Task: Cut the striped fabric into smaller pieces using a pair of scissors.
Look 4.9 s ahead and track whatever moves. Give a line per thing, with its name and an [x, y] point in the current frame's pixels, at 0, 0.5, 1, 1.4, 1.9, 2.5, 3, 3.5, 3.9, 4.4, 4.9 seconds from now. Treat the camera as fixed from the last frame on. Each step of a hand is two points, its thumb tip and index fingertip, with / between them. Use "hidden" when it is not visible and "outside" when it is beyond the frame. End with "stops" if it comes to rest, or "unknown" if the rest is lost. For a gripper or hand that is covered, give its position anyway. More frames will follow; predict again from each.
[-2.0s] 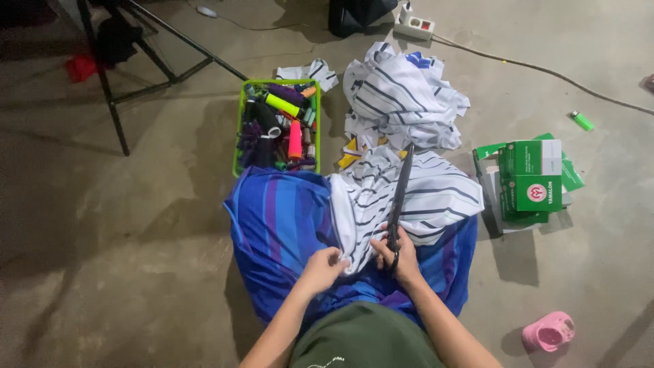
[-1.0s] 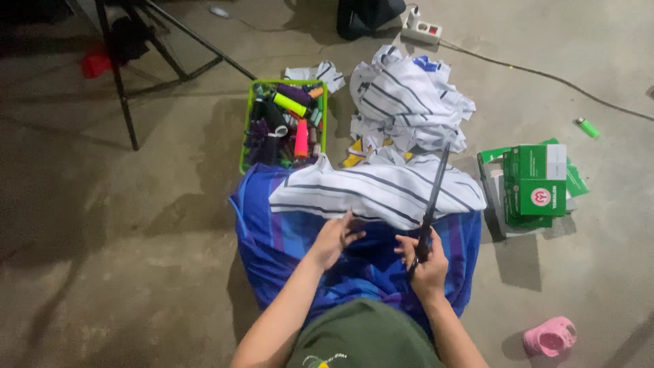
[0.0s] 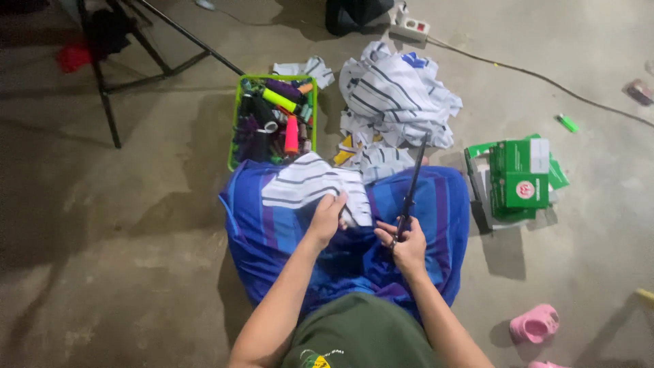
black scissors: [407, 208] [401, 214] [394, 210] [402, 194] [401, 209] [393, 211] [415, 211] [440, 211] [445, 209] [450, 207] [456, 204]
white striped fabric piece: [327, 186] [340, 200] [331, 195] [345, 202] [339, 206] [332, 197] [365, 226] [351, 240] [370, 248] [368, 249] [370, 221]
left hand: [346, 193]/[342, 207] [367, 236]/[355, 247] [331, 209]/[328, 208] [385, 258]/[375, 224] [372, 275]/[360, 264] [335, 221]/[342, 213] [356, 288]/[364, 275] [369, 316]/[378, 310] [376, 343]/[393, 340] [362, 335]/[374, 335] [329, 223]/[322, 216]
right hand: [375, 231]/[396, 219] [375, 238]/[387, 224] [367, 234]/[383, 218] [377, 235]/[386, 217] [377, 236]/[386, 221] [370, 226]/[378, 223] [413, 219]/[403, 219] [422, 222]/[419, 223] [403, 244]/[405, 228] [427, 243]/[422, 224] [447, 242]/[439, 220]

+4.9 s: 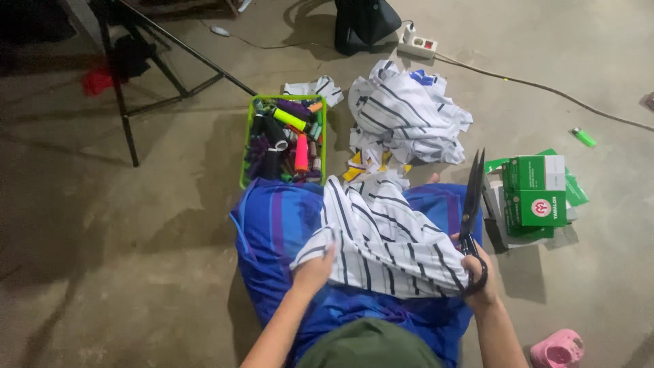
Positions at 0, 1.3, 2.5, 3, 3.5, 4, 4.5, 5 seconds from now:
black scissors: [468, 227] [603, 150] outside [515, 107] [520, 169] [543, 189] [493, 217] [415, 244]
white striped fabric piece: [380, 243] [399, 119] [411, 24] [387, 132] [396, 161] [392, 172] [383, 175] [381, 167]
left hand: [339, 245]/[332, 238] [324, 105]/[317, 99] outside [327, 168]/[323, 159] [358, 232]/[359, 231] [344, 222]/[340, 202] [342, 229]/[328, 207] [344, 216]/[351, 205]
right hand: [461, 266]/[452, 243] [551, 128]/[590, 121] outside [486, 132]/[502, 117] [485, 191]/[502, 185] [508, 200]/[523, 208] [472, 241]/[482, 234] [418, 277]/[416, 253]

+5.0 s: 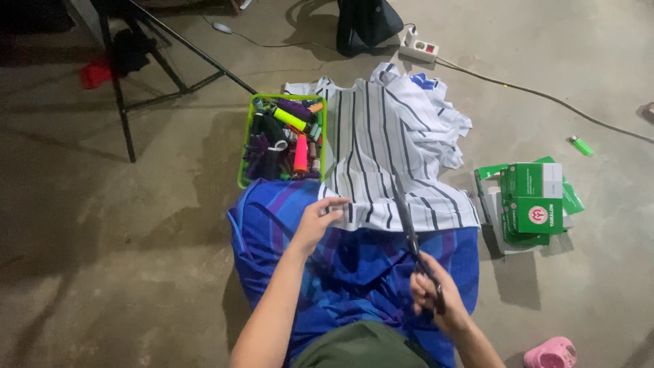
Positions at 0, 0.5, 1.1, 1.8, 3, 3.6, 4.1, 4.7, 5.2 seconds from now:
black scissors: [413, 243] [381, 249] [366, 234] [395, 234] [383, 231] [386, 234] stops
left hand: [342, 215]/[349, 203] [361, 239]/[360, 218] [382, 295]/[359, 229] [355, 263]/[353, 248] [326, 222]/[310, 222] [340, 237]/[332, 236] [342, 252]/[333, 235] [346, 249]/[334, 235] [354, 259]/[339, 244]
right hand: [415, 277]/[413, 253] [374, 283]/[383, 259] [358, 270]/[361, 247] [371, 248]/[394, 233] [370, 250]/[385, 236] [372, 251]/[385, 237] [373, 257]/[381, 239] stops

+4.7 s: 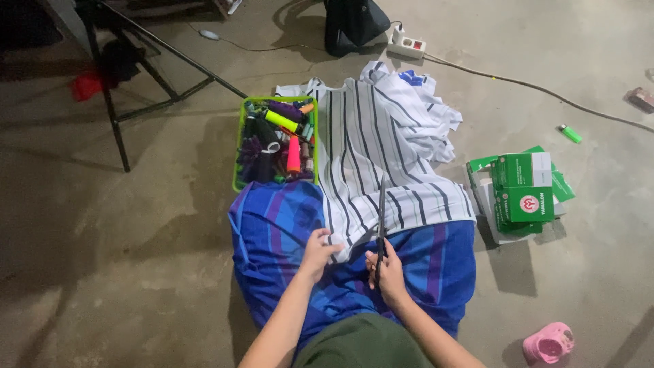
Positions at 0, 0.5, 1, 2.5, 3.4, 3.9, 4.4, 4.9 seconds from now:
black scissors: [381, 231] [383, 232] [383, 231] [409, 225] [373, 237] [367, 257] [371, 252] [368, 257]
left hand: [342, 246]/[330, 233] [350, 256]/[335, 241] [345, 248]/[344, 235] [350, 255]/[335, 219] [339, 175]/[342, 158] [338, 179]/[336, 154] [344, 187]/[337, 160] [343, 185]/[335, 155]
right hand: [368, 253]/[379, 236] [369, 253]/[376, 237] [368, 252]/[373, 239] [392, 247]/[407, 232] [385, 283]/[373, 250] [389, 291]/[366, 271] [384, 292]/[372, 259] [387, 296]/[368, 263]

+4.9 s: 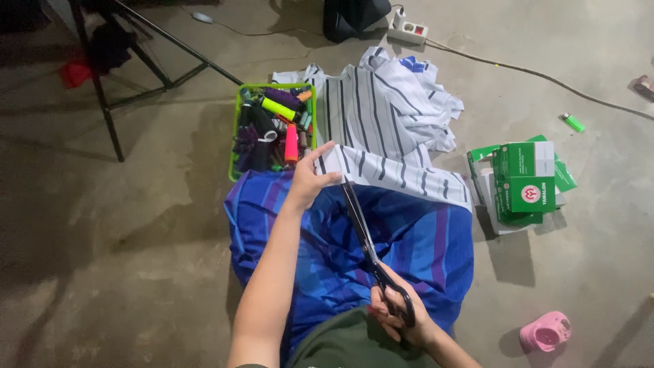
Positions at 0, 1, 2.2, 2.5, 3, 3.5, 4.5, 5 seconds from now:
left hand: [342, 175]/[335, 144] [347, 184]/[340, 147] [353, 197]/[346, 152] [354, 197]/[345, 150] [354, 197]/[346, 149] [353, 193]/[345, 151] [360, 197]/[350, 151] [361, 198]/[350, 151]
right hand: [387, 288]/[368, 255] [382, 299]/[369, 254] [375, 298]/[369, 252] [377, 300]/[369, 253] [373, 298]/[369, 254] [369, 297]/[372, 256] stops

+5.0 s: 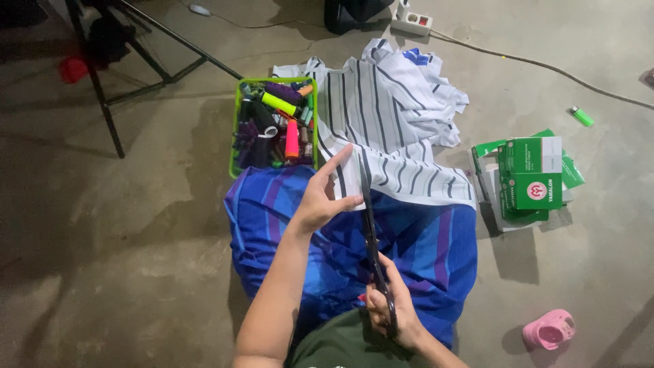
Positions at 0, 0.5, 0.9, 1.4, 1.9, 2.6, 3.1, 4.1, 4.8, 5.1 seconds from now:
left hand: [362, 197]/[351, 148] [363, 201]/[351, 149] [363, 201]/[351, 150] [352, 180]/[352, 154] [358, 204]/[355, 147] [349, 187]/[348, 151] [353, 192]/[348, 147] [358, 199]/[350, 147] [352, 184]/[347, 141] [356, 194]/[346, 142]

